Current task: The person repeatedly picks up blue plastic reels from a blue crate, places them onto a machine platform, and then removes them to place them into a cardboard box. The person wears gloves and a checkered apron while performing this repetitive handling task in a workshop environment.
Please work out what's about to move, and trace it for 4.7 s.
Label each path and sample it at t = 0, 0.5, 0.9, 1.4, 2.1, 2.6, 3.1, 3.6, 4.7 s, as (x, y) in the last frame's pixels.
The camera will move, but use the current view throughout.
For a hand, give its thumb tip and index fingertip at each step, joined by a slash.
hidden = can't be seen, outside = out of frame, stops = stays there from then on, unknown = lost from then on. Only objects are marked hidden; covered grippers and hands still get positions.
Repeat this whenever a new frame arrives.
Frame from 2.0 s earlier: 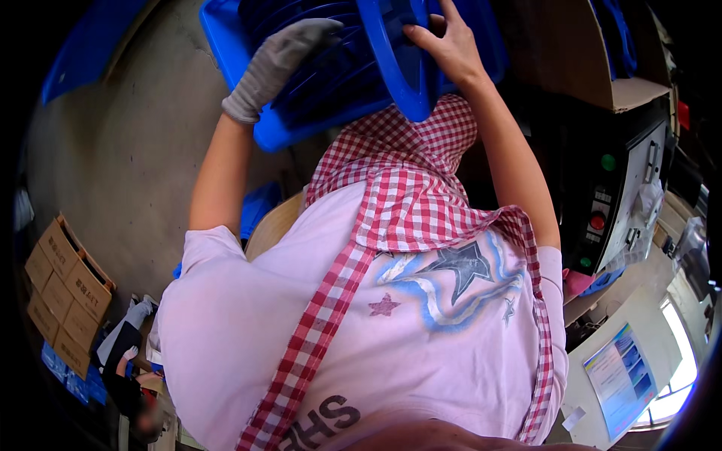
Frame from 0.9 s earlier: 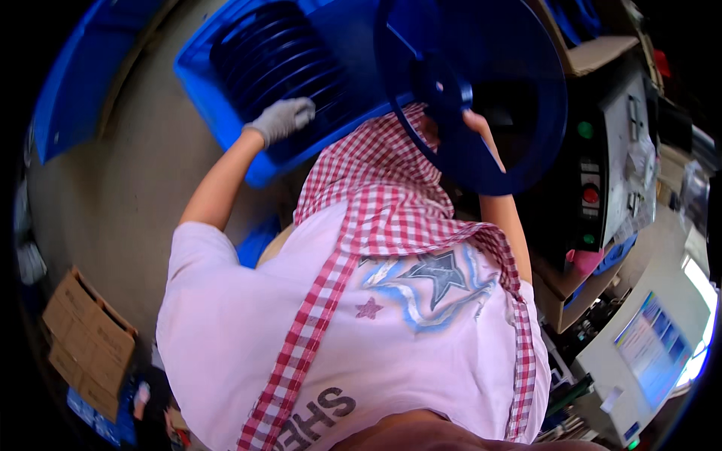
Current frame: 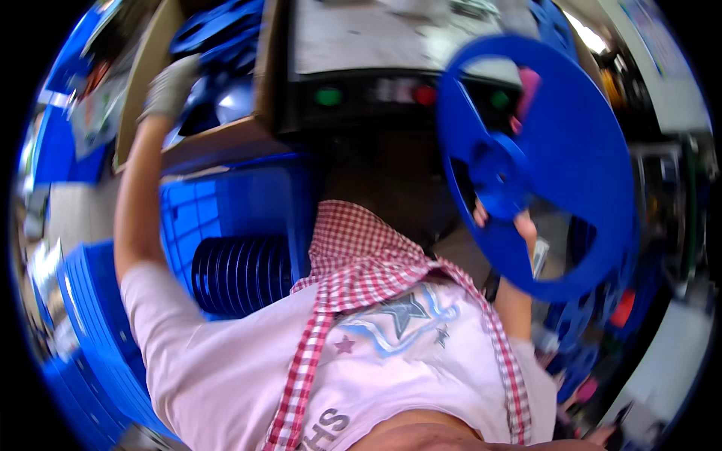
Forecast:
blue plastic reel half: (517, 171) (440, 153) (454, 183) (469, 147) (514, 155) (505, 152) (429, 25) (407, 5) (397, 6)
blue plastic reel half: (220, 39) (193, 101) (467, 195) (494, 185) (469, 150) (460, 145) (418, 52) (405, 24) (394, 24)
left hand: (194, 71)/(194, 66) (169, 193)/(157, 167) (483, 274)/(510, 241) (433, 178)/(500, 150) (462, 163)/(454, 114) (471, 174)/(457, 115) (358, 46)/(379, 33) (338, 37)/(349, 21) (293, 161)/(287, 130)
right hand: (520, 216)/(493, 173) (450, 187)/(459, 149) (468, 177)/(444, 152) (508, 165)/(486, 134) (481, 166)/(494, 130) (480, 169)/(497, 129) (443, 50)/(448, 8) outside (568, 128)/(582, 125)

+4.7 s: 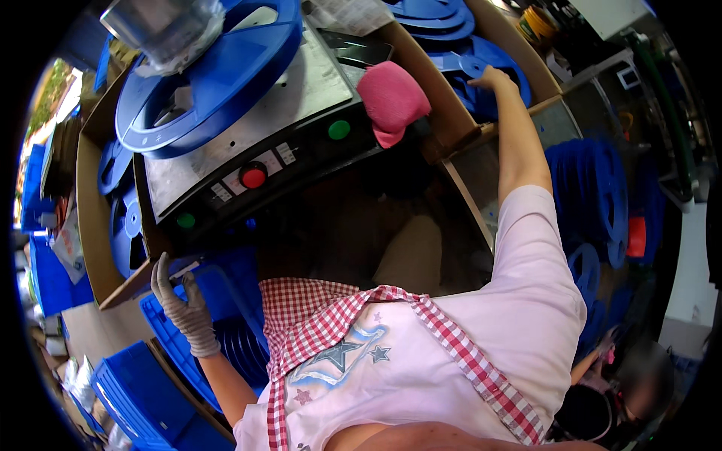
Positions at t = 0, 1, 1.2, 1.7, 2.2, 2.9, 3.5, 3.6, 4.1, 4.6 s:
blue plastic reel half: (209, 68) (233, 84) (225, 94) (249, 75) (246, 9) (256, 343) (265, 335) (266, 336) (269, 334) hidden
blue plastic reel half: (214, 88) (240, 96) (229, 102) (255, 85) (253, 24) (264, 341) (274, 332) (275, 333) (265, 334) hidden
blue plastic reel half: (474, 73) (524, 182) (484, 119) (346, 73) hidden hidden hidden hidden hidden hidden
blue plastic reel half: (130, 220) (130, 220) (130, 220) (130, 220) hidden hidden hidden hidden hidden (106, 242)
left hand: (186, 273)/(167, 252) (197, 125)/(202, 105) (189, 125)/(187, 107) (205, 332)/(196, 324) (281, 331)/(281, 321) (267, 340)/(265, 334) (291, 343)/(285, 333) (289, 345)/(282, 335) (245, 337)/(243, 330) (108, 254)/(92, 248)
right hand: (471, 86)/(488, 74) (513, 216)/(510, 185) (481, 140)/(485, 117) (356, 52)/(355, 28) outside (237, 340)/(232, 342) (239, 328)/(238, 331) (241, 330)/(239, 333) (268, 285)/(256, 283) (456, 101)/(448, 79)

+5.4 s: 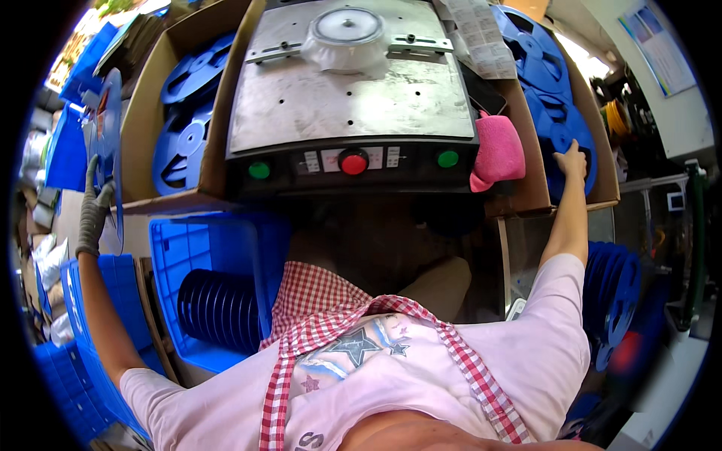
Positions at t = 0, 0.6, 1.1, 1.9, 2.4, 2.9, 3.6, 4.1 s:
blue plastic reel half: (107, 152) (274, 169) (355, 198) (308, 188) (353, 83) (348, 64) (356, 60) (356, 60)
blue plastic reel half: (561, 135) (455, 201) (412, 220) (363, 194) (357, 60) (349, 48) (358, 42) (358, 42)
left hand: (107, 184)/(99, 155) (304, 210)/(310, 157) (356, 227)/(355, 180) (348, 236)/(353, 200) (280, 83)/(288, 68) (277, 79)/(287, 59) (272, 144)/(253, 104) (269, 203)/(267, 179)
right hand: (557, 155)/(577, 139) (410, 226)/(426, 169) (372, 236)/(390, 181) (368, 243)/(392, 176) (367, 61)/(378, 29) (348, 39)/(365, 13) (440, 143)/(455, 100) (509, 89)/(516, 66)

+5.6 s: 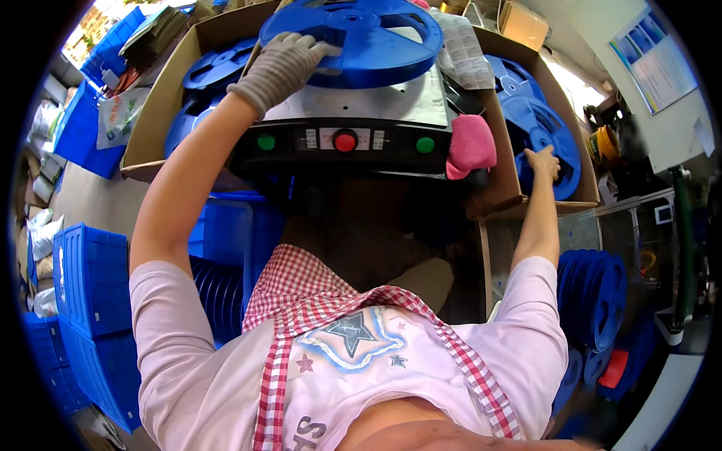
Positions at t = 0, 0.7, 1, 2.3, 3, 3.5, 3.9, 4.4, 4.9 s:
blue plastic reel half: (352, 51) (166, 263) (212, 274) (264, 302) (270, 305) hidden hidden hidden hidden
blue plastic reel half: (352, 28) (161, 253) (197, 254) (257, 299) (263, 304) hidden hidden hidden hidden
blue plastic reel half: (541, 141) (451, 179) (451, 179) (451, 179) (451, 179) (451, 179) (451, 179) (624, 78) (662, 69)
blue plastic reel half: hidden hidden hidden hidden hidden (215, 41) (138, 21) (89, 56) (140, 63)
left hand: (312, 59)/(325, 43) (118, 274)/(117, 262) (166, 279)/(167, 265) (259, 305)/(253, 301) (269, 333)/(269, 330) (212, 69)/(212, 46) (151, 50)/(156, 26) (89, 92)/(100, 64) (139, 98)/(126, 91)
right hand: (528, 149)/(552, 148) (546, 95)/(553, 84) (233, 264)/(207, 246) (269, 255)/(253, 241) (358, 249)/(350, 231) (525, 162)/(519, 142) (630, 124)/(636, 115) (604, 121)/(620, 112) (623, 118)/(649, 104)

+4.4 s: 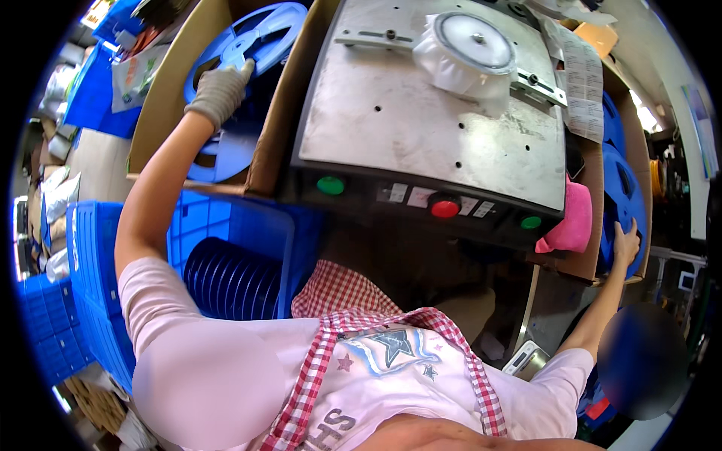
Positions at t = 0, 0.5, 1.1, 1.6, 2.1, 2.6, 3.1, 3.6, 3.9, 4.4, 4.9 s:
blue plastic reel half: (623, 209) (616, 232) (569, 254) (574, 275) (450, 194) (467, 197) (455, 194) (451, 190) (411, 184) (379, 178) (444, 115)
blue plastic reel half: (243, 51) (274, 63) (282, 91) (252, 61) (387, 192) (418, 204) (412, 199) (411, 201) (401, 190) (384, 188) (434, 132)
left hand: (236, 81)/(249, 61) (268, 94)/(251, 79) (289, 113)/(267, 92) (256, 75)/(244, 57) (400, 212)/(405, 179) (419, 220)/(405, 172) (405, 218)/(396, 175) (411, 220)/(395, 171) (428, 209)/(432, 197) (411, 213)/(416, 202) (386, 129)/(393, 115)
right hand: (618, 223)/(635, 218) (612, 235)/(637, 230) (559, 275)/(587, 265) (551, 281)/(562, 256) (427, 215)/(436, 185) (435, 217)/(443, 186) (428, 212)/(436, 183) (422, 210)/(432, 179) (440, 205)/(449, 170) (416, 202)/(429, 158) (465, 134)/(466, 99)

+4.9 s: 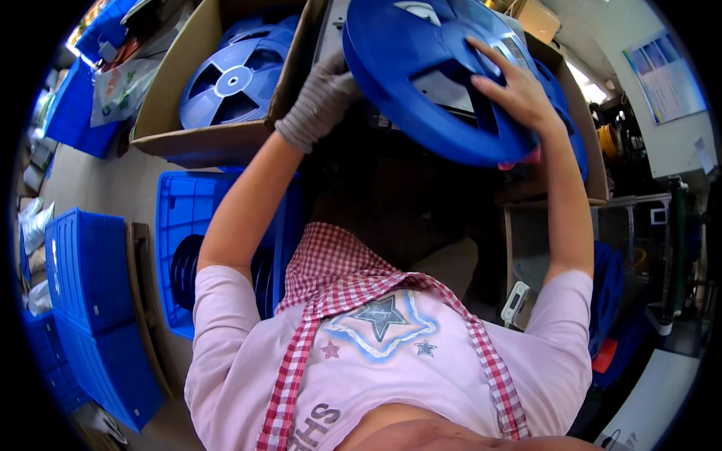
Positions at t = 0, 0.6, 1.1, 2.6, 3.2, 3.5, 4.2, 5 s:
blue plastic reel half: (451, 56) (436, 17) (437, 18) (447, 15) hidden hidden (187, 222) (192, 190)
blue plastic reel half: (434, 79) (427, 36) (428, 35) (439, 30) hidden hidden (195, 226) (200, 195)
blue plastic reel half: (564, 124) (564, 124) (564, 124) (597, 256) (547, 273) (552, 247) (594, 181) (562, 241)
left hand: (368, 75)/(375, 55) (350, 46)/(339, 24) (321, 108)/(310, 57) (412, 56)/(448, 30) (265, 14)/(271, 0) unknown
right hand: (475, 84)/(473, 39) (449, 17)/outside (492, 133)/(515, 97) (582, 255)/(582, 234) (540, 300)/(528, 260) (564, 284)/(565, 242) (589, 329)/(588, 319) (572, 279)/(558, 240)

